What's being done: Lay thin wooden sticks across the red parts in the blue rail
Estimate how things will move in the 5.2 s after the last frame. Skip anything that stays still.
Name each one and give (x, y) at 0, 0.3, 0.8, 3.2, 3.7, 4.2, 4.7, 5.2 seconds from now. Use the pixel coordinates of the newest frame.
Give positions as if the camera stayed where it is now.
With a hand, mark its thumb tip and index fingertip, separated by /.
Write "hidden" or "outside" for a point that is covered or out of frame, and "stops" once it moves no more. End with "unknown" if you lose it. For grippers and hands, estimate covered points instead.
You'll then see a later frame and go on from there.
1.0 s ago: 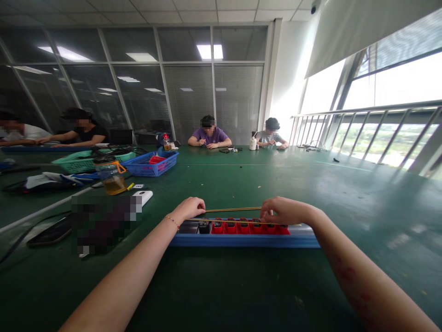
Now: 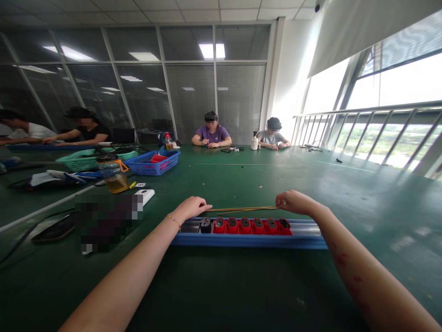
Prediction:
thin wooden stick: (236, 208) (236, 208) (236, 208) (237, 207) (232, 200) (241, 194) (243, 201) (244, 215)
thin wooden stick: (236, 210) (236, 210) (236, 210) (237, 209) (237, 206) (242, 195) (243, 202) (244, 216)
thin wooden stick: (241, 210) (237, 211) (241, 211) (238, 210) (238, 207) (242, 196) (243, 202) (243, 216)
left hand: (212, 207)/(205, 212) (212, 215)/(206, 212) (208, 212)/(206, 212) (200, 210)/(202, 210) (203, 205)/(205, 209) (204, 200)/(206, 205) (202, 204)/(205, 209) (209, 212)/(205, 215)
right hand: (282, 207)/(278, 209) (265, 210)/(262, 211) (280, 211)/(280, 211) unknown

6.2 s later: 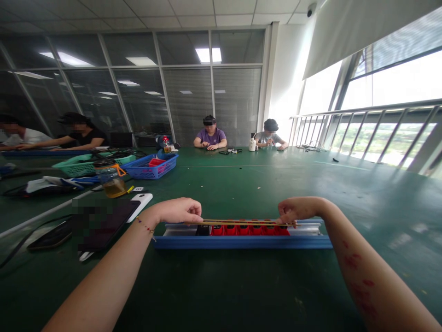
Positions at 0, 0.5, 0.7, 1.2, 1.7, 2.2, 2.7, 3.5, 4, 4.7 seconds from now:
thin wooden stick: (240, 220) (240, 221) (240, 221) (238, 214) (221, 192) (232, 206) (231, 210) stops
thin wooden stick: (240, 222) (240, 223) (240, 223) (236, 222) (236, 222) (236, 222) (234, 223) (236, 214) (256, 202) (235, 210)
left hand: (203, 220)/(199, 222) (202, 221)/(199, 222) (202, 221)/(199, 222) (202, 207)/(199, 211) (189, 190)/(187, 192) (201, 206)/(202, 208) (200, 211)/(201, 213) (199, 211)/(200, 213) (199, 212)/(201, 213) (203, 212)/(202, 213)
right hand: (280, 224)/(286, 222) (279, 227)/(285, 223) (280, 227)/(286, 223) (281, 226)/(286, 223) (290, 220)/(288, 217) (277, 221)/(273, 226) (271, 219)/(274, 225) (274, 202)/(275, 204) (291, 196)/(292, 198) (262, 212)/(254, 211)

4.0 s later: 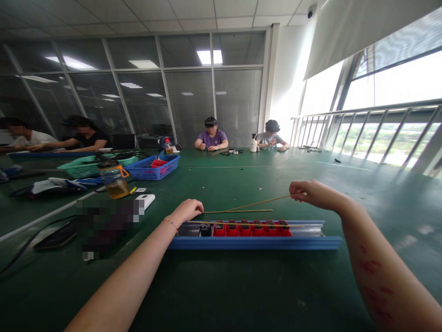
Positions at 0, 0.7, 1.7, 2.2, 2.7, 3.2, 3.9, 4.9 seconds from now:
thin wooden stick: (234, 211) (234, 211) (234, 211) (234, 211) (234, 211) (234, 211) (233, 212) (237, 199)
thin wooden stick: (258, 203) (237, 210) (235, 213) (235, 213) (235, 213) (235, 213) (233, 213) (237, 200)
thin wooden stick: (239, 224) (239, 224) (238, 223) (233, 214) (238, 210) (234, 213) (233, 213) (237, 200)
right hand: (293, 196)/(294, 198) (264, 212)/(256, 212) (266, 226)/(265, 226) (272, 206)/(271, 209) (276, 207)/(272, 208) (260, 215)/(254, 219) (262, 216)/(254, 207) (272, 202)/(268, 206)

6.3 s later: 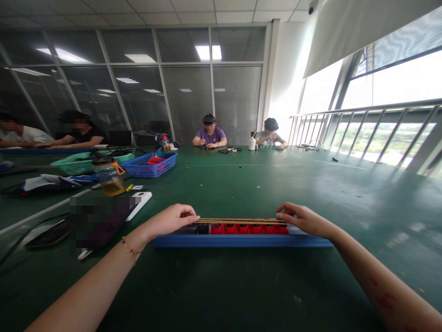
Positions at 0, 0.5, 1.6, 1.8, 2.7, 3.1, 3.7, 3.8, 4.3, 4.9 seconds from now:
thin wooden stick: (238, 219) (235, 217) (220, 200) (228, 203) stops
thin wooden stick: (238, 221) (238, 221) (238, 220) (238, 220) (271, 200) (249, 204) (231, 207) stops
thin wooden stick: (238, 223) (236, 223) (236, 223) (236, 223) (236, 223) (236, 223) (236, 223) (236, 223) (236, 223) (223, 210)
left hand: (200, 218)/(198, 223) (199, 216)/(195, 219) (187, 195)/(186, 195) (196, 203)/(195, 205) (195, 207)/(198, 208) (202, 203)/(196, 210) (199, 209)/(197, 209) (199, 208)/(198, 209) (195, 225)/(197, 222) (170, 205)/(171, 205)
right hand: (280, 216)/(278, 216) (276, 219)/(272, 219) (286, 223)/(290, 232) (285, 221)/(289, 232) (313, 191)/(311, 200) (286, 200)/(290, 205) (267, 207)/(265, 209) stops

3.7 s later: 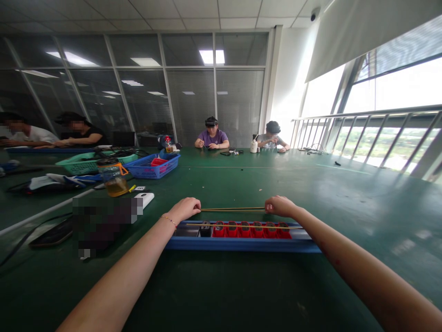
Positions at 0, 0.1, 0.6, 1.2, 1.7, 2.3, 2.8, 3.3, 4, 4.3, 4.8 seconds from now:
thin wooden stick: (233, 209) (233, 209) (233, 209) (233, 209) (233, 209) (235, 208) (235, 211) (244, 213) (243, 223) (241, 222) (237, 220)
thin wooden stick: (234, 210) (234, 211) (233, 211) (233, 211) (233, 211) (235, 210) (235, 211) (244, 214) (243, 224) (241, 224) (239, 224)
thin wooden stick: (238, 226) (238, 226) (238, 226) (226, 213) (224, 214) (233, 212) (235, 212) (244, 214) (242, 225) (241, 225) (238, 225)
left hand: (201, 211)/(200, 211) (201, 210)/(200, 211) (198, 228)/(200, 224) (174, 207)/(174, 206) (183, 212)/(182, 213) (201, 212)/(205, 209) (202, 211)/(207, 212) (207, 217)/(208, 212) (205, 224)/(204, 222) (201, 221)/(197, 225) (196, 218)/(193, 220)
right hand: (270, 211)/(268, 212) (270, 211)/(267, 212) (270, 212)/(268, 213) (270, 213)/(268, 213) (271, 212)/(268, 213) (267, 214)/(260, 208) (268, 213)/(262, 212) (288, 218)/(282, 215) (288, 228)/(279, 223) stops

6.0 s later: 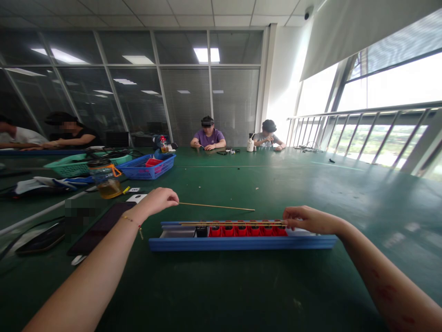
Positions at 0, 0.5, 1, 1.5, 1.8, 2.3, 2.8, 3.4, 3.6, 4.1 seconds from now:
thin wooden stick: (214, 207) (228, 206) stops
thin wooden stick: (235, 221) (235, 221) (254, 209) (261, 204) (241, 209) (230, 212) (227, 212) stops
thin wooden stick: (234, 224) (234, 224) (234, 224) (234, 224) (234, 224) (234, 224) (233, 225) (227, 216) (210, 208) (220, 214)
left hand: (179, 203)/(177, 204) (194, 208)/(195, 209) (194, 208)/(196, 210) (194, 209)/(196, 210) (194, 207)/(196, 207) (191, 218)/(188, 217) (191, 226)/(190, 226) (173, 207)/(173, 208) (156, 203)/(157, 202) (178, 217)/(179, 217)
right hand: (286, 222)/(287, 227) (285, 222)/(287, 228) (296, 197)/(295, 202) (301, 191)/(300, 198) (280, 202)/(281, 206) (270, 211)/(267, 211) (267, 212)/(262, 213) stops

